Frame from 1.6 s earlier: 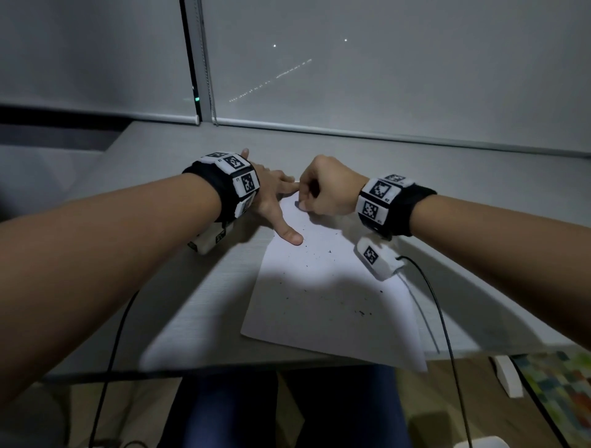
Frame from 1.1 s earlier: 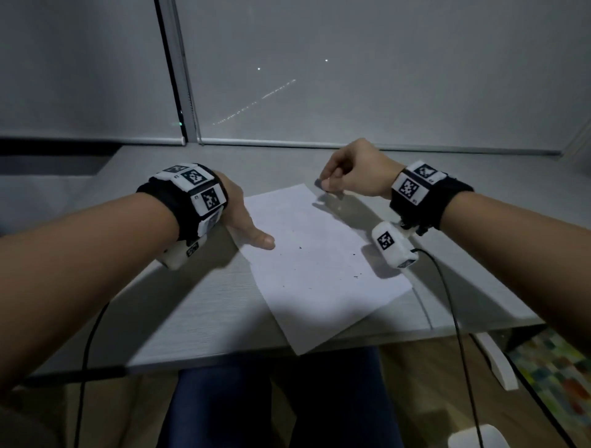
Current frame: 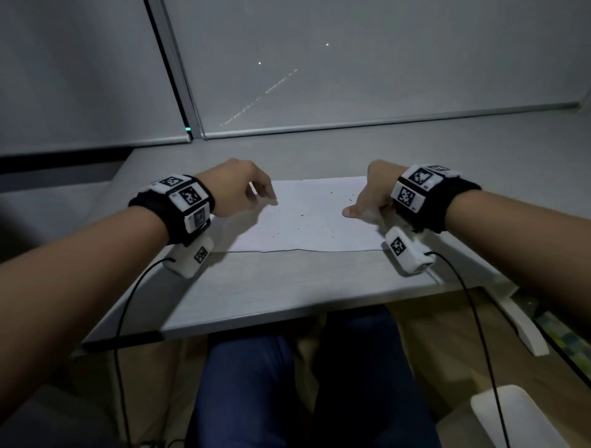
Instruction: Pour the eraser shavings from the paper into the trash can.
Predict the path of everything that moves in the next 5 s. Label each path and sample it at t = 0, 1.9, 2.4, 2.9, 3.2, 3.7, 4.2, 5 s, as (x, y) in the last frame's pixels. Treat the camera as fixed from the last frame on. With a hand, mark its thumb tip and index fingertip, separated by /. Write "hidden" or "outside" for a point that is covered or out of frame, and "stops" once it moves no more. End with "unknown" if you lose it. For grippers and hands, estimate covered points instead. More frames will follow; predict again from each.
white sheet of paper: (299, 215) (288, 192) (363, 162) outside outside (526, 390) (491, 406) (489, 393)
right hand: (345, 210)/(373, 202) (369, 196)/(372, 188) (457, 186)/(464, 177) outside outside outside (550, 431)/(544, 430) (523, 430)/outside

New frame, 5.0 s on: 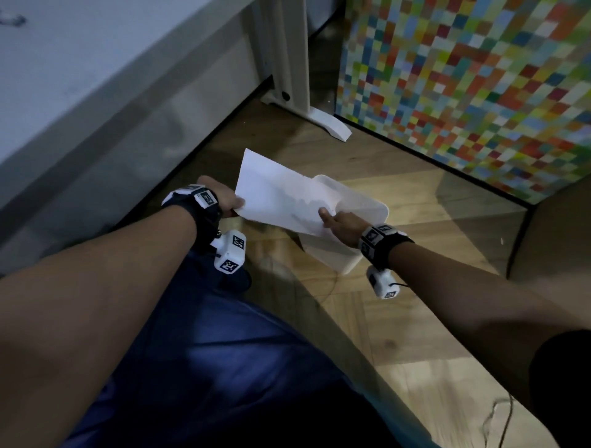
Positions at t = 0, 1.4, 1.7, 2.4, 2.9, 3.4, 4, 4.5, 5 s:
white sheet of paper: (294, 199) (285, 193) (292, 198) (279, 200) (283, 203) (291, 203) (289, 207) (294, 202) (287, 196)
left hand: (244, 203)/(231, 206) (233, 203)/(231, 207) (235, 201)/(236, 201) (219, 185)/(220, 199) (230, 199)/(227, 198) (241, 202)/(241, 203) (235, 205)/(237, 209) (238, 205)/(239, 207) (237, 196)/(238, 190)
right hand: (318, 207)/(321, 229) (300, 211)/(302, 207) (247, 205)/(243, 193) (300, 220)/(301, 226) (287, 227)/(285, 217) (248, 217)/(243, 199) (287, 206)/(289, 197) (262, 207)/(257, 196) (292, 214)/(289, 217)

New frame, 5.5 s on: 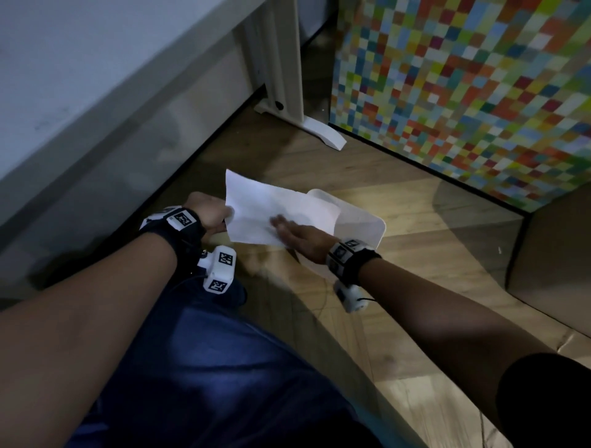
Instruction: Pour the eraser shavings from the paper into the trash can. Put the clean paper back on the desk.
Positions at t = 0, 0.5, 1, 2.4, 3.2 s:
white sheet of paper: (282, 214) (277, 218) (285, 232) outside outside
left hand: (229, 217)/(231, 216) (212, 219)/(209, 226) (238, 216)/(218, 209) outside outside
right hand: (277, 230)/(273, 222) (319, 224)/(331, 228) (326, 232)/(338, 226) outside outside

